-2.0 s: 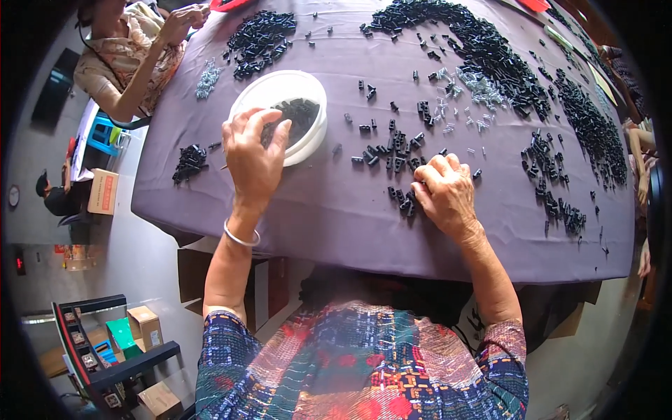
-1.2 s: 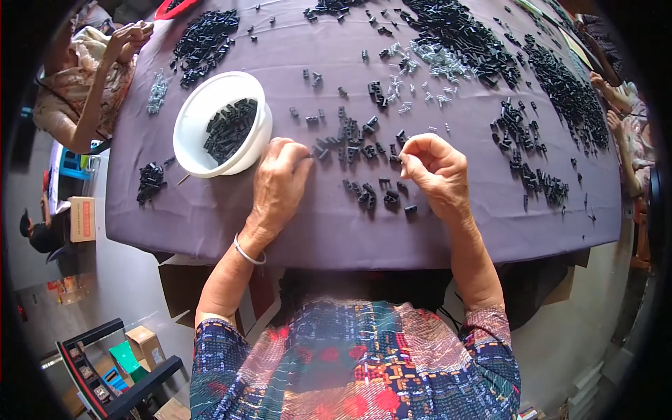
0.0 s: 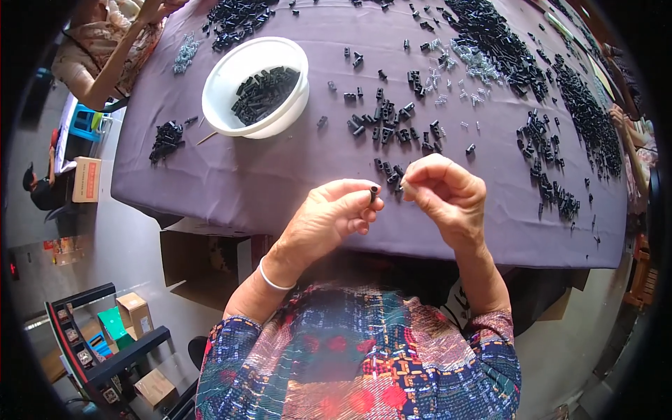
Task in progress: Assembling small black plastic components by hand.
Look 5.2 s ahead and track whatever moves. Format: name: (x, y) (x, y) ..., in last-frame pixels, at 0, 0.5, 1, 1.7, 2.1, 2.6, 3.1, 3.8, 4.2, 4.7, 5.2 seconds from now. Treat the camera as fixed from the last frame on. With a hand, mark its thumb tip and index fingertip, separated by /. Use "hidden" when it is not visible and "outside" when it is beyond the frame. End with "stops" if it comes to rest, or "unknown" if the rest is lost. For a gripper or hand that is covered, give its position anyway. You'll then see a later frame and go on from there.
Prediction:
black plastic barrel housing: (374, 194) (382, 205) (385, 209) (389, 240) (378, 213) (379, 209) (394, 217) stops
small metal spring: (400, 189) (389, 204) hidden hidden hidden hidden hidden hidden hidden hidden hidden
small black plastic plunger: hidden hidden hidden hidden hidden (399, 187) (403, 213) (399, 214) (396, 213) hidden hidden
left hand: (364, 191)/(374, 188) (379, 214)/(379, 203) (380, 217)/(380, 206) (383, 237)/(389, 235) (369, 216)/(375, 216) (369, 212)/(377, 210) (385, 223)/(388, 215) (388, 223)/(388, 213) (386, 221)/(386, 215) (384, 217)/(388, 213) (387, 217)/(394, 217)
right hand: (408, 189)/(409, 178) (396, 205)/(398, 199) (400, 216)/(397, 201) (397, 237)/(397, 225) (418, 168)/(415, 161) (404, 183)/(405, 174) (412, 217)/(410, 207) (405, 216)/(407, 210) (400, 218)/(403, 210) (391, 227)/(399, 206) (388, 225)/(403, 203)

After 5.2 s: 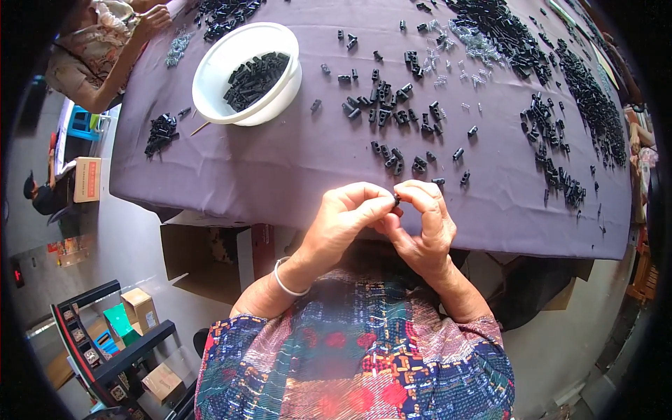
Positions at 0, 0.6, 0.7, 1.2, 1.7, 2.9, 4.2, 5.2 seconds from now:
left hand: (386, 203)/(394, 203) (388, 201)/(392, 199) (388, 200)/(392, 198) (382, 194)/(389, 197) (380, 192)/(387, 196) (388, 210)/(391, 208) (338, 157)/(339, 150) (369, 152)/(364, 138)
right hand: (387, 211)/(401, 188) (387, 212)/(402, 182) (386, 214)/(401, 185) (388, 211)/(404, 204) (397, 208)/(411, 210) (387, 215)/(398, 202) (449, 139)/(453, 136) (448, 160)/(450, 151)

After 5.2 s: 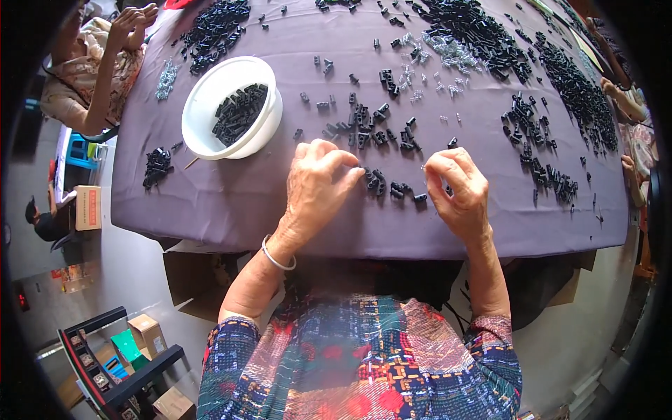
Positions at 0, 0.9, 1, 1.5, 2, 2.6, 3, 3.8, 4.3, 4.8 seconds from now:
black plastic barrel housing: hidden (361, 206) (364, 209) (368, 211) (378, 225) (389, 249) (373, 221) (380, 224) stops
small metal spring: (423, 168) (376, 210) (374, 211) (373, 211) hidden hidden hidden hidden hidden hidden
left hand: (354, 173)/(347, 160) (350, 206)/(351, 199) (352, 209)/(352, 201) (357, 215)/(356, 205) (364, 224)/(368, 217) (379, 248)/(385, 245) (364, 224)/(369, 217) (372, 229)/(377, 224) (375, 234)/(378, 223) (378, 232)/(379, 223)
right hand: (430, 173)/(429, 165) (388, 214)/(384, 208) (387, 218)/(383, 210) (385, 222)/(378, 211) (383, 237)/(381, 219) (402, 244)/(402, 234) (412, 194)/(415, 187) (404, 228)/(407, 218) (400, 232)/(399, 223) (398, 229)/(398, 221)

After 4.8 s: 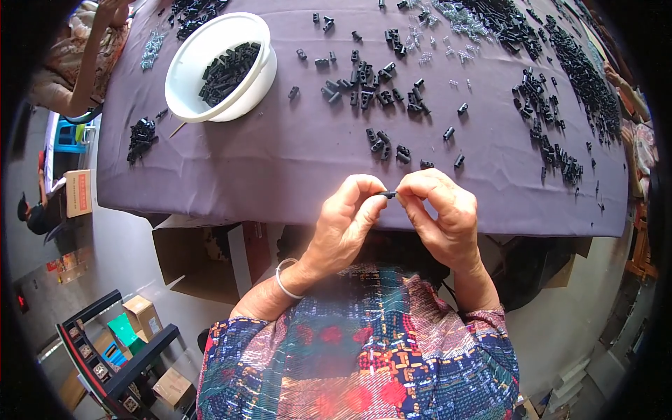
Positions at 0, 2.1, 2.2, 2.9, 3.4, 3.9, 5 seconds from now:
black plastic barrel housing: (386, 194) hidden (397, 186) (394, 184) (395, 193) (396, 201) (375, 184)
left hand: (382, 201)/(382, 191) (384, 189)/(392, 188) (384, 189)/(390, 189) (386, 188)/(389, 187) (386, 191)/(394, 192) (385, 192)/(393, 195) (369, 193)/(366, 182)
right hand: (404, 198)/(405, 190) (382, 201)/(394, 173) (382, 201)/(397, 171) (384, 202)/(396, 172) (391, 206)/(403, 179) (394, 207)/(407, 188) (408, 201)/(406, 180)

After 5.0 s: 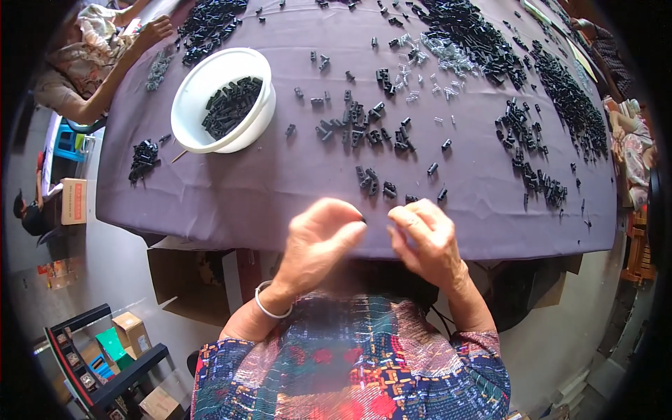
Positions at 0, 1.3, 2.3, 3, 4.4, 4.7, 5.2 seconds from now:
left hand: (357, 227)/(355, 217) (347, 194)/(348, 183) (350, 183)/(355, 170) (351, 186)/(358, 170) (347, 189)/(346, 178) (347, 189)/(345, 178) (344, 184)/(341, 169)
right hand: (394, 234)/(392, 215) (388, 189)/(382, 174) (394, 181)/(384, 167) (422, 168)/(424, 134) (393, 187)/(386, 169) (435, 159)/(435, 149) (421, 144)/(424, 141)

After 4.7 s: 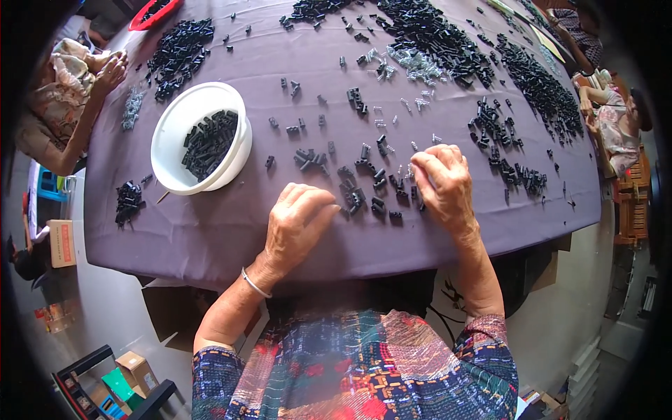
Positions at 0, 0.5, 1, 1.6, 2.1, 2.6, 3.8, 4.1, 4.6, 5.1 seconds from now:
black plastic barrel housing: hidden (328, 198) (335, 220) (352, 242) (361, 281) (340, 246) (347, 242) (353, 242) (359, 249) (360, 253)
small black plastic plunger: hidden hidden hidden hidden hidden hidden (375, 221) (379, 231) (372, 250) (367, 253)
left hand: (332, 210)/(328, 200) (328, 206)/(324, 192) (336, 232)/(328, 215) (351, 253)/(343, 229) (362, 289)/(363, 261) (333, 253)/(337, 245) (339, 248)/(343, 238) (345, 248)/(347, 241) (351, 252)/(356, 243) (353, 258)/(356, 250)
right hand: (413, 169)/(412, 159) (398, 156)/(400, 153) (378, 224)/(379, 219) (373, 246)/(368, 238) (372, 281)/(369, 276) (371, 232)/(364, 220) (378, 231)/(381, 221) (386, 235)/(388, 228) (385, 250)/(381, 246) (381, 265)/(377, 252)

